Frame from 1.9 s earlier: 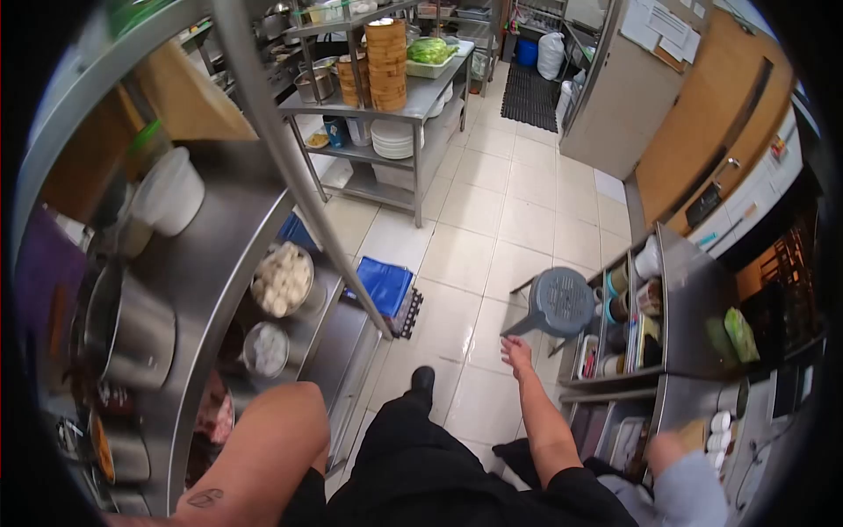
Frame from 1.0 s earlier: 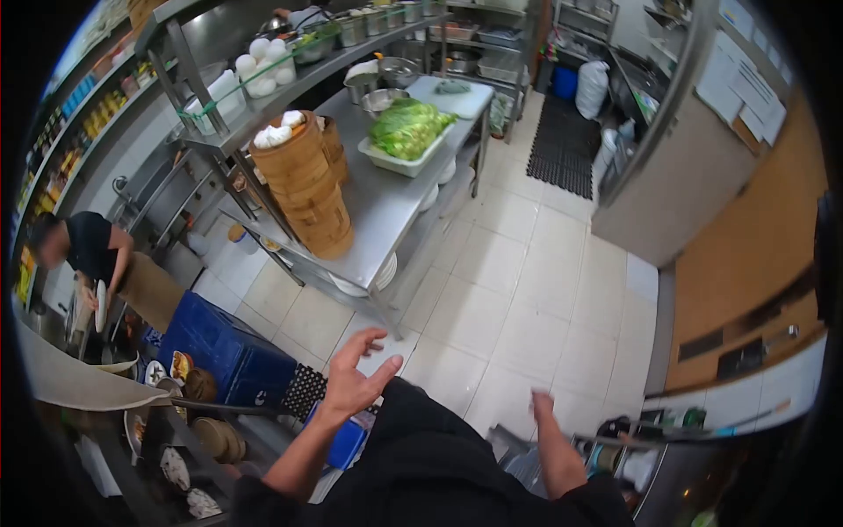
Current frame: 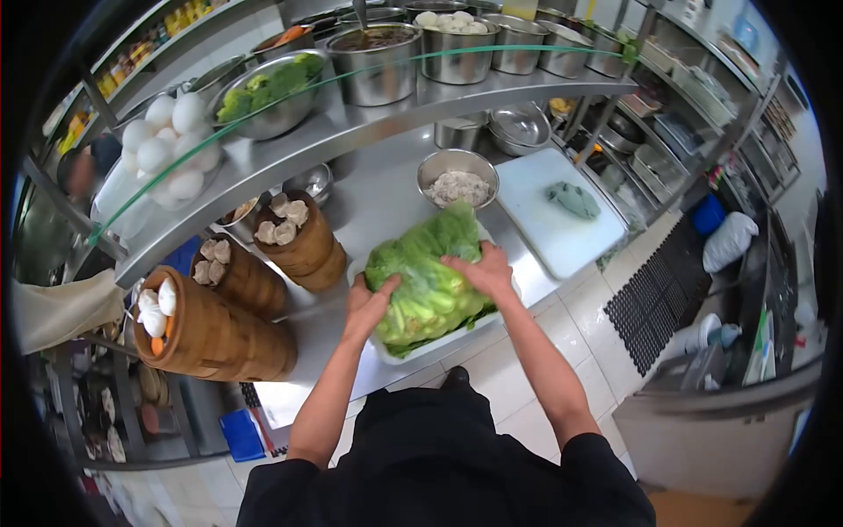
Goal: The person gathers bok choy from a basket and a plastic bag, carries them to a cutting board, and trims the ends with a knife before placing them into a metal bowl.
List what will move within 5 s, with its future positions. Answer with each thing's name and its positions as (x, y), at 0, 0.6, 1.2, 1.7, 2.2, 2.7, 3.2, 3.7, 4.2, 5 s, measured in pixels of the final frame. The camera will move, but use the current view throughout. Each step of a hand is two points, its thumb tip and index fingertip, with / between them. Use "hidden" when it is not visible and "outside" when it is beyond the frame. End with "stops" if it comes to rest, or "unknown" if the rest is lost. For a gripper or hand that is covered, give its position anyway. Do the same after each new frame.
plastic bag of leafy greens: (428, 279) (451, 231) (546, 228) (539, 224) stops
bunch of bok choy: hidden hidden (471, 239) (471, 239) (419, 254) (360, 291) (385, 285) (360, 311) (344, 346) (380, 262)
left hand: (395, 274)/(373, 270) (386, 221)/(376, 214) (530, 246)/(516, 240) (369, 298)/(361, 298) (369, 282)/(360, 269) (330, 288)/(356, 250) (330, 284)/(365, 262) (320, 300)/(348, 281) (314, 328)/(327, 317) (360, 253)/(359, 236)
right hand: (446, 256)/(479, 241) (491, 187)/(487, 204) (570, 192)/(575, 198) (444, 256)/(452, 240) (410, 265)/(426, 227) (374, 278)/(369, 243) (351, 278)/(333, 256) (382, 244)/(380, 238) (376, 302)/(375, 268) (361, 241)/(357, 212)

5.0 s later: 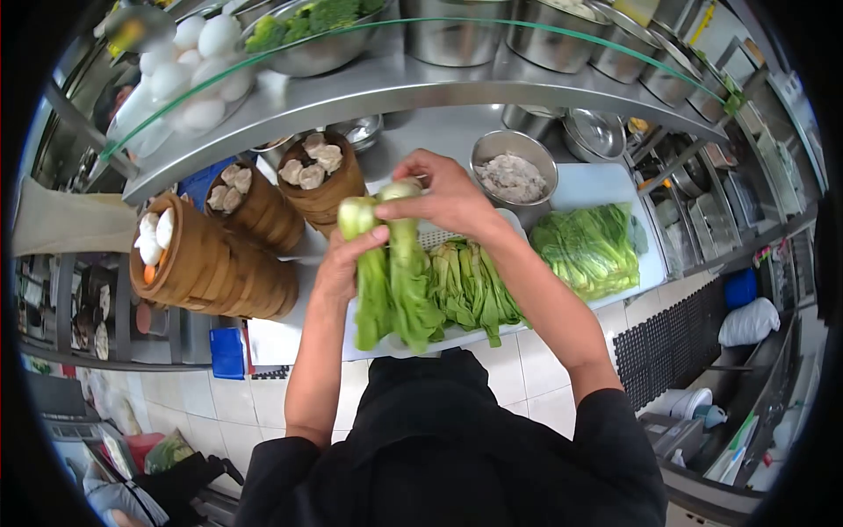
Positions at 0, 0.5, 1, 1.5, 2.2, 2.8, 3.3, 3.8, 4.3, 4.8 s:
bunch of bok choy: (389, 270) (312, 310) (341, 300) (383, 279) (336, 299) (361, 297) (379, 287) (336, 302) (333, 304) (318, 307)
left hand: (381, 228)/(387, 205) (293, 301)/(303, 260) (340, 288)/(363, 247) (351, 282)/(370, 243) (310, 298)/(341, 257) (351, 293)/(362, 255) (325, 299)/(349, 258) (281, 305)/(308, 259) (283, 304)/(307, 260) (274, 313)/(299, 262)
right hand: (386, 214)/(392, 179) (504, 227)/(513, 216) (490, 240)/(494, 214) (400, 240)/(403, 214) (486, 272)/(503, 262) (529, 228)/(510, 225) (345, 294)/(360, 254) (468, 270)/(476, 263) (458, 275)/(486, 259) (486, 275)/(491, 251)

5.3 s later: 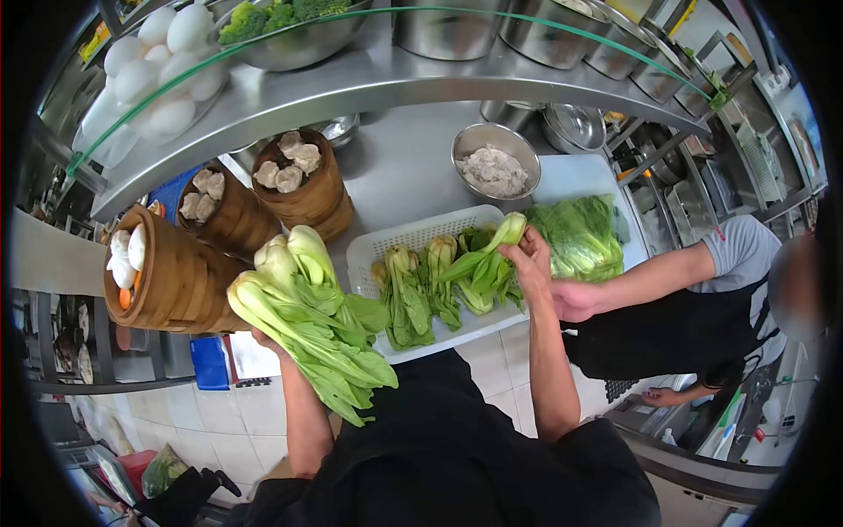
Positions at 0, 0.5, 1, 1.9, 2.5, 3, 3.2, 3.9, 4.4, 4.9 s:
bunch of bok choy: (311, 320) hidden hidden hidden hidden hidden hidden hidden (329, 316) (305, 339)
right hand: (503, 243)/(508, 220) (467, 233)/(471, 226) (366, 271)/(391, 248) (448, 314)/(462, 286) (450, 295)/(468, 271) (414, 287)/(432, 262) (437, 253)/(441, 231) (488, 215)/(478, 210) (497, 261)/(506, 237) (444, 284)/(444, 277)

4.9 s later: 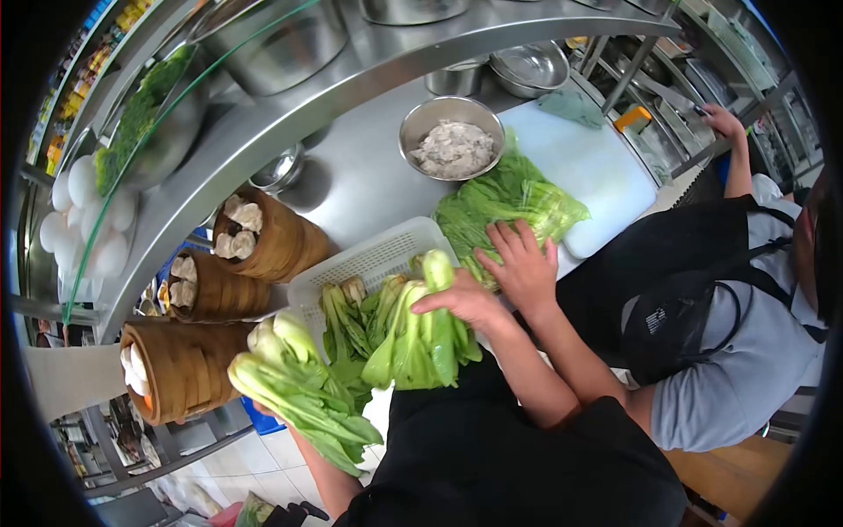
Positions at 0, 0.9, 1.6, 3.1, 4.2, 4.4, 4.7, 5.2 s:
bunch of bok choy: (303, 389) (286, 456) (283, 501) outside outside outside outside (133, 509)
left hand: (258, 399)/(264, 345) (264, 472)/(252, 417) (277, 511)/(248, 454) outside/(212, 517) outside outside outside (139, 510)/(138, 514)
right hand: (415, 303)/(418, 290) (346, 330)/(343, 322) (292, 479)/(265, 448) outside/(203, 502) outside/(165, 514) outside outside/(152, 524) (139, 508)/(132, 503)

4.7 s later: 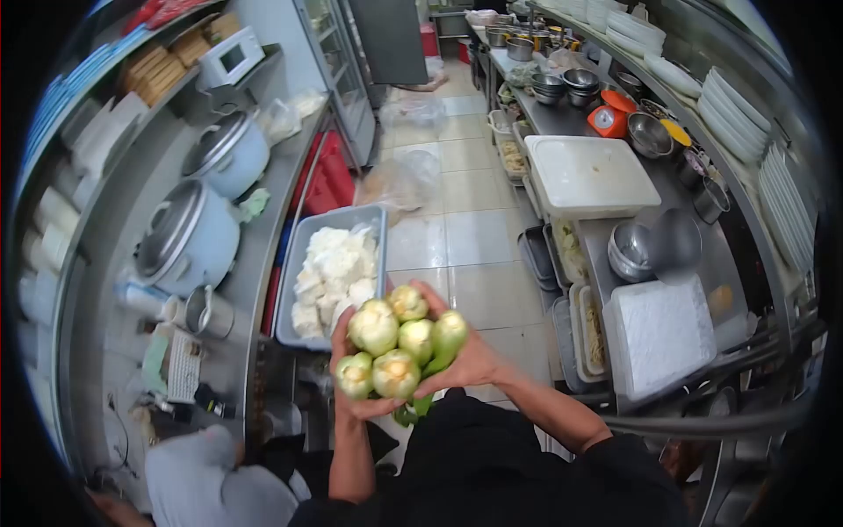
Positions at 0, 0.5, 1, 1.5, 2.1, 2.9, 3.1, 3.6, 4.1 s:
bunch of bok choy: (398, 349) (458, 108) (431, 62) (481, 44) (500, 40) (533, 49) (531, 56) stops
deep round metal bowl: (520, 50) (520, 50) (520, 50) (520, 50) (520, 50) (520, 50) (520, 50) (531, 49) (541, 51)
left hand: (403, 397)/(350, 305) (452, 151)/(424, 108) (424, 80)/(411, 70) (472, 50)/(475, 49) (501, 45)/(509, 50) (527, 53)/(535, 53) (507, 38)/(515, 35) (517, 49)/(519, 46) (524, 44)/(528, 41)
right hand: (416, 394)/(415, 280) (461, 157)/(464, 107) (430, 83)/(436, 66) (476, 54)/(485, 54) (504, 42)/(513, 49) (532, 56)/(543, 52) (529, 61)/(539, 58) (522, 65)/(531, 61) (528, 60)/(537, 58)

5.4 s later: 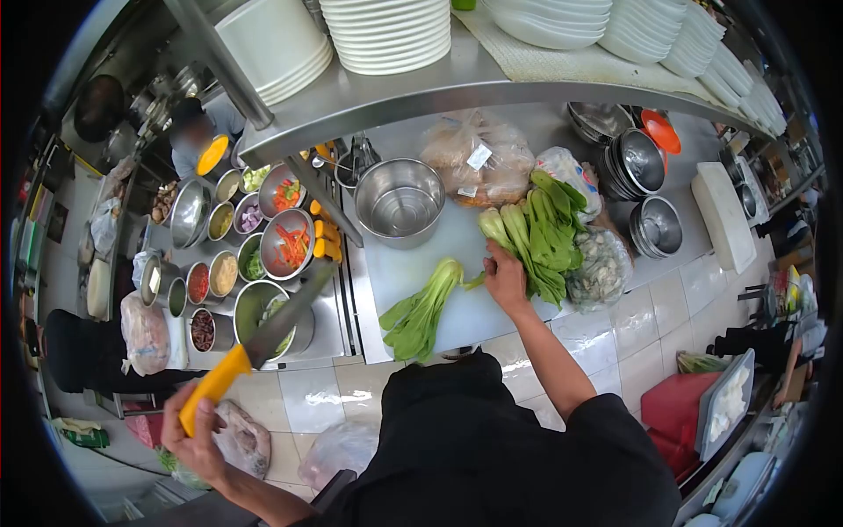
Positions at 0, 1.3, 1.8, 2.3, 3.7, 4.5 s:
single head of bok choy: (423, 311) (423, 311) (423, 311) (423, 311) (424, 307) (451, 301)
yellow-handled knife: (253, 350) (366, 333) (369, 323) (406, 333) (416, 319) (430, 290)
left hand: (200, 396)/(191, 383) (354, 387)/(351, 384) (350, 377)/(344, 391) (385, 372)/(377, 387) (404, 347)/(391, 358) (407, 324)/(396, 337)
right hand: (489, 259)/(489, 238) (509, 301)/(507, 284) (465, 314)/(468, 315) (448, 270)/(454, 259) (451, 267)/(457, 257) (468, 257)/(472, 242)

